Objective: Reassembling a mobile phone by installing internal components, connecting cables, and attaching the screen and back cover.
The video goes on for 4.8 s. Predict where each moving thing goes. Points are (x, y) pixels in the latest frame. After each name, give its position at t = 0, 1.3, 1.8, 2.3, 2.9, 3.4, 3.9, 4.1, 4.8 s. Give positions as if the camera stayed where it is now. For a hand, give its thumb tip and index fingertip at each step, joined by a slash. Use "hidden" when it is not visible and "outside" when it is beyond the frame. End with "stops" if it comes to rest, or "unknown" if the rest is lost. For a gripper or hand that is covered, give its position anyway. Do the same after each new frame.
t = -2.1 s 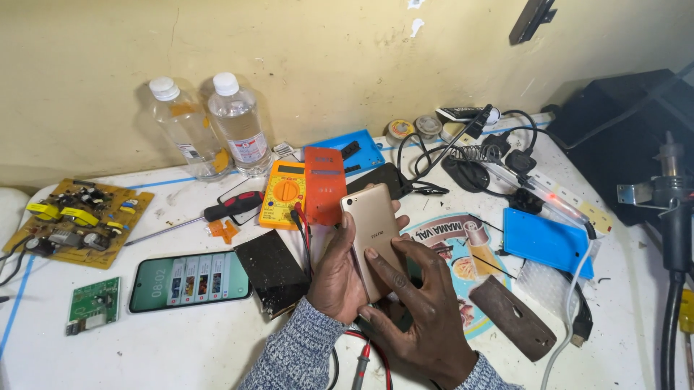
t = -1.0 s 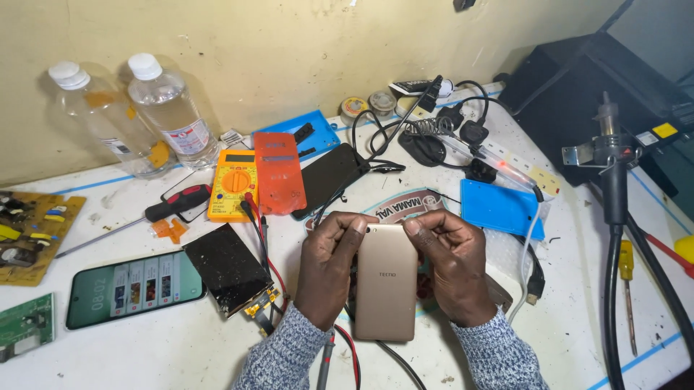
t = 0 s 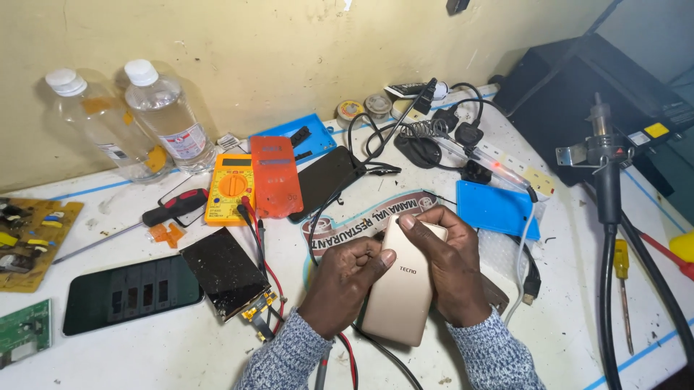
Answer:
gold Tecno phone: (403, 280) (366, 242) (367, 292) (406, 260) (374, 220) (361, 232) (359, 227) (367, 227) (429, 237)
bubble wrap sleeve: (499, 258) (499, 258) (499, 258) (499, 258) (503, 243) (566, 200) (330, 199) (338, 205) (362, 288)
left hand: (394, 251)/(397, 267) (343, 218)/(354, 223) (351, 221)/(357, 243) (395, 255)/(408, 261) (384, 260)/(374, 215) (345, 218)/(365, 205) (345, 220)/(360, 216) (328, 212)/(354, 233) (357, 245)/(357, 207)
right hand: (403, 219)/(416, 232) (401, 223)/(384, 234) (392, 225)/(380, 242) (432, 202)/(427, 228) (508, 253)/(500, 240) (638, 241)/(659, 225) (376, 257)/(393, 230) (378, 259)/(397, 223) (450, 261)/(460, 239)

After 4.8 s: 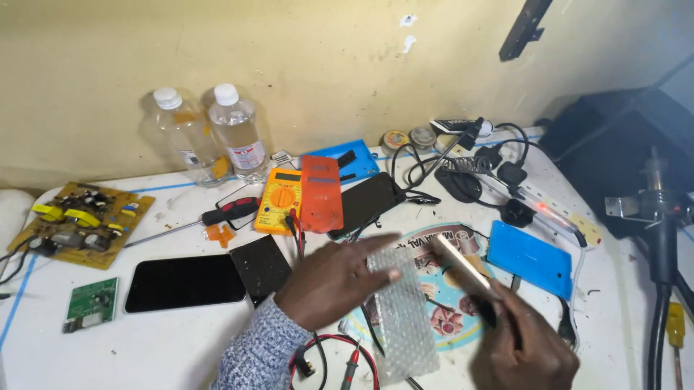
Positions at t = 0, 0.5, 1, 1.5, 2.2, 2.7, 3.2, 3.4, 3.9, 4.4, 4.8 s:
gold Tecno phone: (466, 273) (431, 299) (442, 289) stops
bubble wrap sleeve: (401, 312) (409, 325) stops
orange plastic film: (321, 193) (321, 193) (332, 188) (315, 163) (328, 269) stops
blue phone back cover: (529, 259) (529, 259) (527, 258) (502, 265) (518, 275) (538, 281) (543, 285) (550, 290) (519, 295) (541, 317) (541, 317)
left hand: (399, 270)/(398, 234) (314, 178)/(291, 140) (330, 179)/(299, 143) (299, 150)/(299, 137) (376, 210)/(366, 187) (402, 212)/(403, 205) (406, 214)/(417, 218) (414, 218)/(419, 211) (399, 232)/(402, 226) (409, 264)/(399, 249) (407, 266)/(400, 251)
right hand: (488, 299)/(500, 278) (469, 324)/(465, 311) (526, 294)/(510, 284) (550, 295)/(535, 273) (558, 274)/(556, 254) (570, 276)/(575, 263) (569, 277)/(569, 265) (571, 278)/(570, 265) (506, 251)/(505, 242) (431, 241)/(427, 228) (414, 197)/(409, 189)

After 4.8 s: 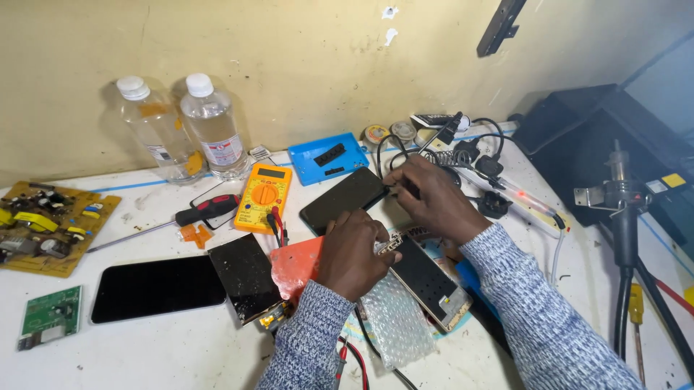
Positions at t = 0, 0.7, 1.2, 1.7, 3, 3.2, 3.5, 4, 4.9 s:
gold Tecno phone: (424, 281) (424, 281) (415, 272) (449, 307) (449, 307) (449, 307) (449, 307) (427, 275) (485, 262)
teal phone with black screen: (343, 199) (354, 192) (344, 190) (412, 230) (387, 251) (392, 251) (449, 227) (291, 162) (403, 230)
left hand: (392, 258)/(384, 243) (347, 210)/(353, 201) (348, 217)/(325, 192) (384, 242)/(414, 232) (392, 207)/(392, 206) (381, 186)/(366, 204) (463, 232)/(463, 215) (273, 142)/(307, 133) (441, 244)/(435, 212)
right hand: (398, 189)/(393, 181) (385, 187)/(376, 176) (401, 275)/(398, 258) (474, 234)/(436, 224) (397, 290)/(399, 260) (402, 293)/(403, 250) (460, 254)/(450, 264) (420, 307)/(423, 268) (483, 275)/(471, 266)

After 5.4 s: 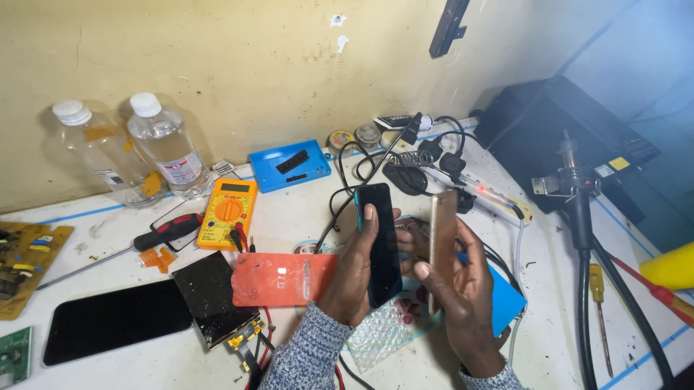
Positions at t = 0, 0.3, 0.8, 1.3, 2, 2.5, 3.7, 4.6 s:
gold Tecno phone: (441, 249) (396, 251) (372, 251) (382, 266) (461, 283) (448, 271) (455, 293) (387, 321)
bubble wrap sleeve: (385, 330) (385, 330) (385, 330) (385, 330) (376, 301) (392, 225) (327, 206) (319, 215)
teal phone with black screen: (378, 245) (373, 243) (383, 301) (405, 295) (432, 287) (417, 274) (409, 294) hidden
left hand: (367, 207)/(401, 209) (358, 226)/(361, 209) (354, 210)/(378, 218) (388, 217)/(419, 223) (371, 250)/(357, 250) (386, 227)/(374, 191) (367, 213)/(353, 176) (298, 193)/(333, 174)
right hand: (420, 265)/(448, 214) (381, 270)/(407, 217) (440, 286)/(451, 255) (441, 286)/(436, 253) (453, 291)/(447, 255) (440, 278)/(441, 241) (445, 293)/(436, 263) (390, 307)/(396, 253)

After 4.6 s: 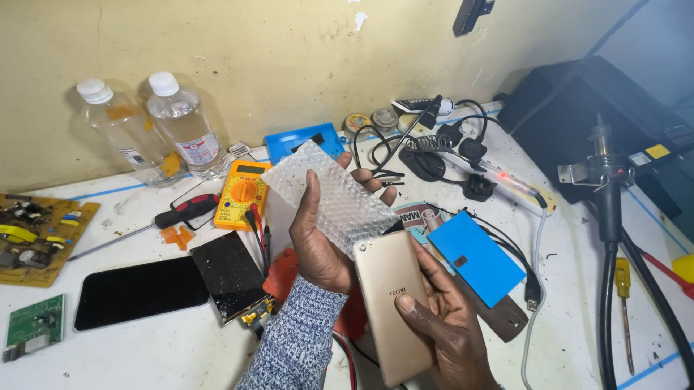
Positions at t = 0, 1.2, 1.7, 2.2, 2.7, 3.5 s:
gold Tecno phone: (396, 307) (414, 283) (411, 280) (409, 285) (401, 283) (419, 258)
bubble wrap sleeve: (331, 198) (380, 176) (410, 168) (414, 170) (418, 168) (473, 171)
left hand: (311, 176)/(347, 158) (435, 244)/(445, 215) (435, 245)/(436, 226) (456, 237)/(437, 230) (433, 243)/(416, 212) (433, 264)/(433, 226)
right hand: (401, 293)/(410, 240) (423, 272)/(439, 237) (456, 226)/(457, 204) (455, 230)/(451, 222) (451, 236)/(447, 229) (442, 243)/(459, 207)

